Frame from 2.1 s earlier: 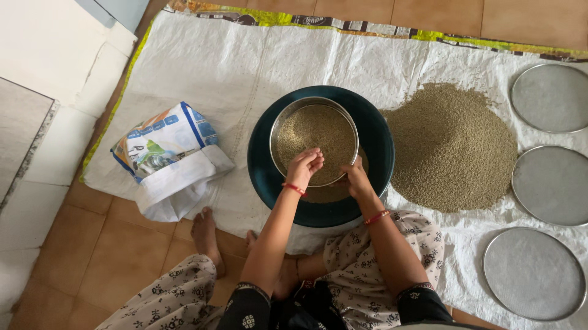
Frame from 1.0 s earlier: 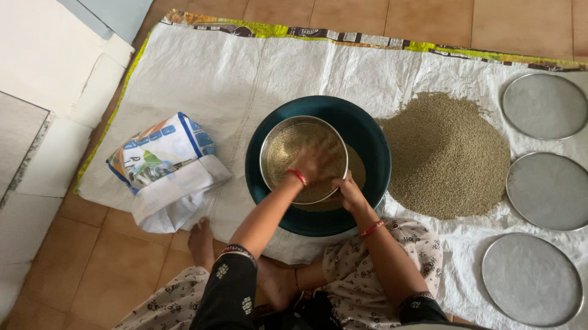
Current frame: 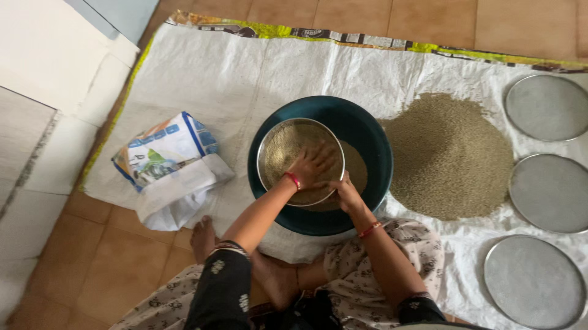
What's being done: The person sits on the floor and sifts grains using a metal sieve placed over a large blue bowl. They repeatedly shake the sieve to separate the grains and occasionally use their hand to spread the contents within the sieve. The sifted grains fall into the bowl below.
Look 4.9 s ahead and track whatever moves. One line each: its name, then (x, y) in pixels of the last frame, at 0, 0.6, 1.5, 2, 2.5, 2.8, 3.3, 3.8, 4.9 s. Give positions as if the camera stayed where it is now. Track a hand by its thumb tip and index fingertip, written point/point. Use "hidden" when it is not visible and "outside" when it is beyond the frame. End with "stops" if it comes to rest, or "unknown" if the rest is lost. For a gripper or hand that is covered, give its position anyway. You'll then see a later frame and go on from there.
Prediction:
round metal sieve with grains: (300, 162) (300, 161) (304, 150) (302, 154) (300, 152) (297, 165) (313, 147) (299, 165) (297, 169)
left hand: (330, 181)/(335, 152) (332, 169)/(325, 136) (333, 153)/(328, 128) (333, 167)/(332, 139) (322, 156)/(319, 130) (307, 132)/(313, 121) (275, 122)/(273, 123) (222, 155)/(236, 156) (310, 198)/(316, 171)
right hand: (330, 181)/(332, 167) (329, 183)/(332, 168) (329, 179)/(334, 165) (325, 182)/(328, 164) (329, 177)/(331, 161) (336, 178)/(332, 160) (342, 167)/(347, 148) (327, 185)/(336, 166) (329, 183)/(337, 159)

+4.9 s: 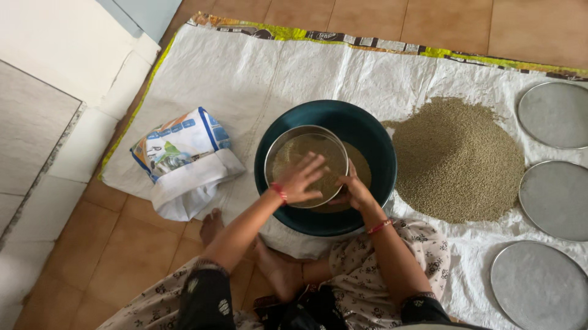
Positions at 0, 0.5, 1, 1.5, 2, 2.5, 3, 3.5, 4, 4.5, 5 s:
round metal sieve with grains: (307, 167) (306, 170) (305, 168) (303, 164) (307, 158) (304, 156) (304, 165) (305, 166) (318, 142) (315, 151) (312, 158)
left hand: (318, 195)/(325, 170) (339, 188)/(345, 160) (336, 177)/(337, 154) (327, 167)/(323, 150) (320, 153)/(301, 137) (334, 152)/(322, 129) (335, 183)/(339, 158) (322, 147)/(326, 130) (283, 122)/(278, 125) (329, 140)/(306, 120) (335, 177)/(343, 158)
right hand: (338, 182)/(347, 158) (338, 187)/(345, 160) (338, 184)/(347, 156) (335, 182)/(347, 159) (335, 183)/(348, 153) (336, 182)/(346, 151) (333, 180)/(346, 152) (342, 180)/(343, 150) (344, 168)/(353, 150) (343, 177)/(355, 154) (343, 180)/(350, 155)

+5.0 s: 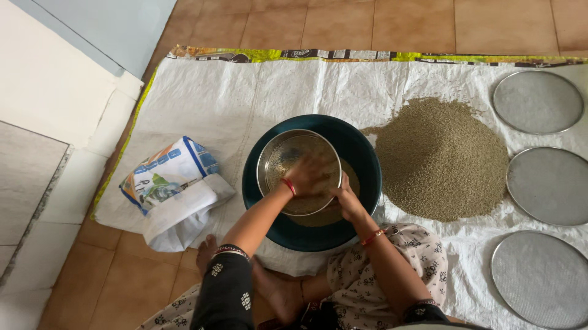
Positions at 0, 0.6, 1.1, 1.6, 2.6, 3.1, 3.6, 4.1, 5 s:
left hand: (325, 188)/(331, 169) (323, 173)/(309, 147) (330, 182)/(328, 153) (323, 175)/(317, 148) (336, 175)/(333, 148) (339, 174)/(334, 147) (310, 164)/(318, 145) (270, 145)/(270, 140) (337, 163)/(324, 143)

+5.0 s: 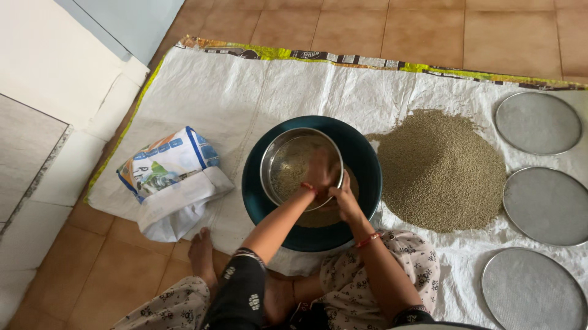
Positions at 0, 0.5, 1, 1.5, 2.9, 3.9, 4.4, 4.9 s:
left hand: (338, 166)/(327, 146) (326, 186)/(319, 173) (326, 183)/(320, 169) (307, 163)/(285, 147) (321, 167)/(315, 147) (309, 161)/(302, 141) (326, 189)/(325, 172) (327, 193)/(334, 171)

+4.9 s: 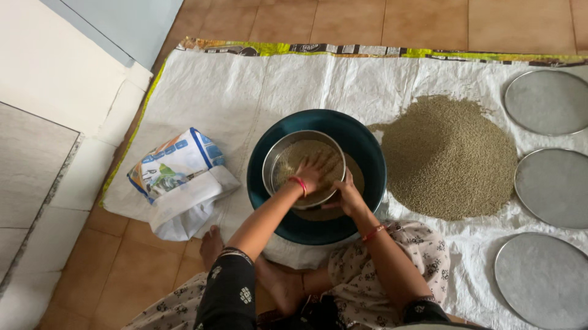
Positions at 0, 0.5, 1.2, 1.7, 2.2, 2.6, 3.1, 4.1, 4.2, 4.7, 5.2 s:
round metal sieve with grains: (304, 171) (315, 172) (302, 191) (314, 175) (313, 180) (307, 194) (307, 194) (315, 181) (307, 197) (310, 189) (318, 174)
left hand: (331, 184)/(337, 162) (298, 177)/(298, 167) (248, 193)/(246, 183) (259, 191)/(254, 181) (259, 192)/(255, 182) (257, 193)/(254, 182) (257, 196)/(254, 185) stops
right hand: (333, 186)/(346, 163) (341, 190)/(349, 170) (335, 204)/(340, 179) (338, 202)/(346, 180) (341, 205)/(347, 180) stops

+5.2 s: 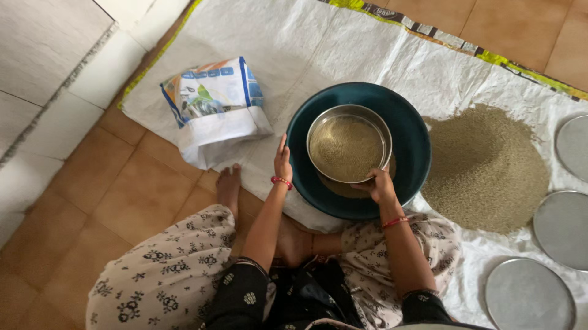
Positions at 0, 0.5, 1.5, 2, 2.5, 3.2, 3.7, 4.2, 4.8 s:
round metal sieve with grains: (349, 144) (343, 151) (333, 164) (346, 128) (331, 159) (333, 164) (335, 164) (337, 160) (343, 153)
left hand: (284, 148)/(283, 136) (287, 145)/(284, 132) (285, 143)/(283, 131) (289, 144)/(283, 131) (286, 142)/(283, 131) (282, 142)/(280, 131) (275, 146)/(277, 136) (266, 149)/(277, 140) (265, 146)/(276, 136)
right hand: (367, 178)/(375, 158) (369, 177)/(376, 159) (364, 180)/(367, 158) (365, 155)/(383, 132) (357, 183)/(371, 157) (361, 187)/(372, 165) (358, 189)/(372, 168) (357, 186)/(374, 174) (354, 189)/(364, 180)

